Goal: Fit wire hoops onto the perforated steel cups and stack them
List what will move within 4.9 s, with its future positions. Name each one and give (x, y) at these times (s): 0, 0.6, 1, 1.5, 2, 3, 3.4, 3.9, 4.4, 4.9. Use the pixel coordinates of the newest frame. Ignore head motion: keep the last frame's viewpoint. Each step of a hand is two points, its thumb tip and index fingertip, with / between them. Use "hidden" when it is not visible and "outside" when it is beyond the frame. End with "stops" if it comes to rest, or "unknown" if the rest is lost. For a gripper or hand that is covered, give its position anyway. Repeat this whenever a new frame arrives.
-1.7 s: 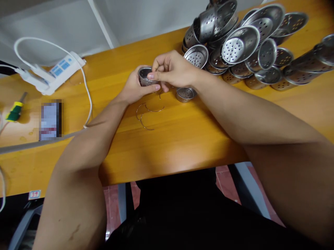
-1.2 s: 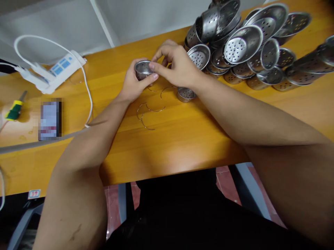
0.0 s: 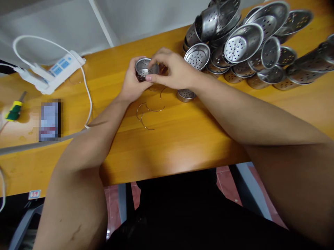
small perforated steel cup: (144, 69) (147, 69) (148, 72) (149, 77) (150, 75) (149, 74) (145, 68) (145, 67) (150, 71) (165, 68)
thin curved wire hoop: (146, 74) (150, 68) (151, 71) (151, 78) (152, 77) (150, 76) (147, 71) (146, 74) (149, 76) hidden
left hand: (156, 79)/(147, 59) (157, 78)/(147, 67) (155, 82)/(149, 71) (155, 91)/(150, 79) (155, 89)/(150, 77) (156, 88)/(151, 75) (155, 82)/(147, 58) (156, 83)/(148, 56) (160, 87)/(153, 55) (156, 83)/(150, 63)
right hand: (142, 80)/(147, 73) (147, 48)/(158, 73) (146, 74)/(155, 78) (143, 84)/(153, 84) (153, 78)/(155, 82) (151, 80)/(151, 78) (156, 67)/(150, 67) (147, 77)/(146, 80) (151, 84)/(145, 67) (162, 80)/(163, 68)

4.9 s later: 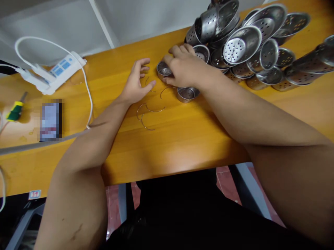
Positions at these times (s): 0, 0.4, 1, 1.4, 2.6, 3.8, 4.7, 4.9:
small perforated steel cup: (164, 69) (168, 67) (174, 60) stops
small perforated steel cup: (188, 94) (188, 94) (186, 90) (179, 84) (142, 68) stops
thin curved wire hoop: (165, 89) (165, 89) (165, 89) (165, 89) (161, 92) (166, 97) (162, 91) (164, 83)
left hand: (156, 84)/(150, 64) (156, 80)/(148, 63) (137, 65)/(139, 59) (144, 72)/(141, 60) (152, 79)/(142, 60) (151, 74)/(142, 60) stops
right hand: (161, 81)/(163, 70) (152, 82)/(153, 76) (177, 100)/(172, 85) (169, 96)/(172, 87) (170, 94)/(168, 96) (172, 99)/(171, 95) (168, 96)/(168, 95) (171, 87)/(169, 87)

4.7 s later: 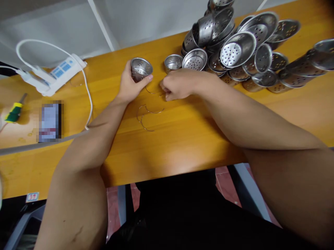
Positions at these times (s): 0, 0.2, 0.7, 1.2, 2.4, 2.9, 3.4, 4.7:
small perforated steel cup: (141, 70) (142, 69) (140, 69) (142, 69) (146, 70) (150, 73) (153, 74) (147, 76)
thin curved wire hoop: (162, 92) (164, 84) (162, 65) (167, 71) (159, 73) (165, 76) (162, 81) (150, 78)
left hand: (152, 80)/(142, 63) (152, 78)/(142, 63) (149, 79)/(138, 61) (151, 82)/(140, 60) (151, 86)/(143, 60) (150, 91)/(150, 64) (163, 86)/(155, 67) (161, 86)/(150, 78)
right hand: (167, 98)/(167, 96) (170, 88)/(168, 89) (168, 74)/(157, 60) (168, 67)/(163, 65) (155, 64)/(153, 67) (158, 69)/(161, 68) (158, 71)/(156, 69) (142, 81)/(154, 72)

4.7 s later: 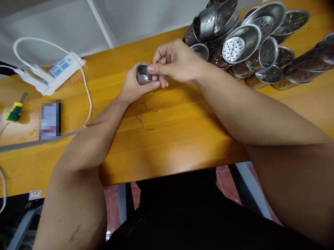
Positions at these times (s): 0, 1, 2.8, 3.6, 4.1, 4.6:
small perforated steel cup: (146, 74) (143, 71) (170, 81) stops
stack of small steel cups: outside outside outside outside (193, 7) (143, 51)
small perforated steel cup: hidden hidden outside outside outside (141, 24)
left hand: (161, 84)/(149, 75) (159, 81)/(147, 68) (154, 82)/(148, 62) (152, 85)/(151, 66) (154, 84)/(150, 66) (149, 76)/(133, 52)
right hand: (140, 79)/(153, 69) (138, 81)/(149, 68) outside (198, 13)/(222, 4) (186, 20)/(198, 17) (145, 52)/(140, 24)

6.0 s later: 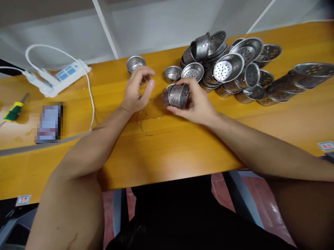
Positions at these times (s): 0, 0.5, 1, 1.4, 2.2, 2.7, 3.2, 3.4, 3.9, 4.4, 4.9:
small perforated steel cup: (169, 96) (158, 83) (133, 67) (144, 75) (142, 72) (143, 73) (143, 73) (143, 73) (143, 74) (155, 85) (164, 94)
small perforated steel cup: (180, 96) (180, 89) (173, 112) (178, 107) (192, 101) stops
thin curved wire hoop: (155, 117) (155, 117) (155, 117) (155, 117) (163, 120) (173, 125) (172, 125) (172, 124) (170, 131) (170, 111) (180, 81)
left hand: (151, 88)/(154, 74) (161, 100)/(158, 72) (141, 79)/(136, 59) (153, 85)/(141, 62) (151, 83)/(138, 58) (152, 83)/(139, 59) (153, 82)/(140, 59) (154, 82)/(141, 56) (155, 83)/(142, 59) (161, 99)/(157, 79) (165, 111)/(172, 91)
right hand: (167, 107)/(169, 80) (162, 111)/(167, 74) (165, 120)/(160, 98) (171, 114)/(164, 95) (172, 118)/(162, 119) (186, 127)/(185, 131) (183, 127)/(180, 129) (181, 127)/(179, 128) (176, 124)/(175, 123) (179, 100)/(173, 103) (186, 83)/(180, 80)

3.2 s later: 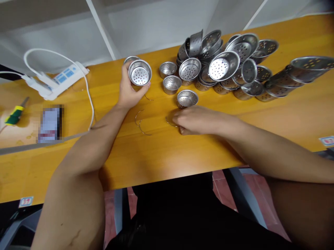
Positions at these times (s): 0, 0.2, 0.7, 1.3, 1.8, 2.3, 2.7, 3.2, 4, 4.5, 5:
small perforated steel cup: (140, 74) (140, 74) (140, 74) (153, 85) (160, 94) (165, 99) (167, 101) (163, 96) (162, 94) (164, 95) (165, 98)
thin curved wire hoop: (171, 124) (171, 124) (168, 131) (168, 111) (176, 80) (175, 92) (175, 92) (175, 88) (176, 102) stops
left hand: (150, 82)/(136, 60) (151, 82)/(138, 57) (152, 83)/(138, 60) (158, 99)/(154, 79) (162, 111)/(169, 90) (167, 118)/(169, 96) (168, 121)/(172, 95) (164, 116)/(167, 86) (164, 118)/(167, 82) (163, 115)/(168, 85) (169, 117)/(170, 90)
right hand: (181, 126)/(179, 128) (179, 126)/(177, 127) (174, 123)/(173, 122) (176, 100)/(170, 102) (182, 82)/(177, 79) (177, 92)/(171, 92) (173, 96)/(171, 95) (173, 94)/(173, 91) (170, 91)/(168, 91) (171, 90)/(170, 89) (168, 91)/(169, 91)

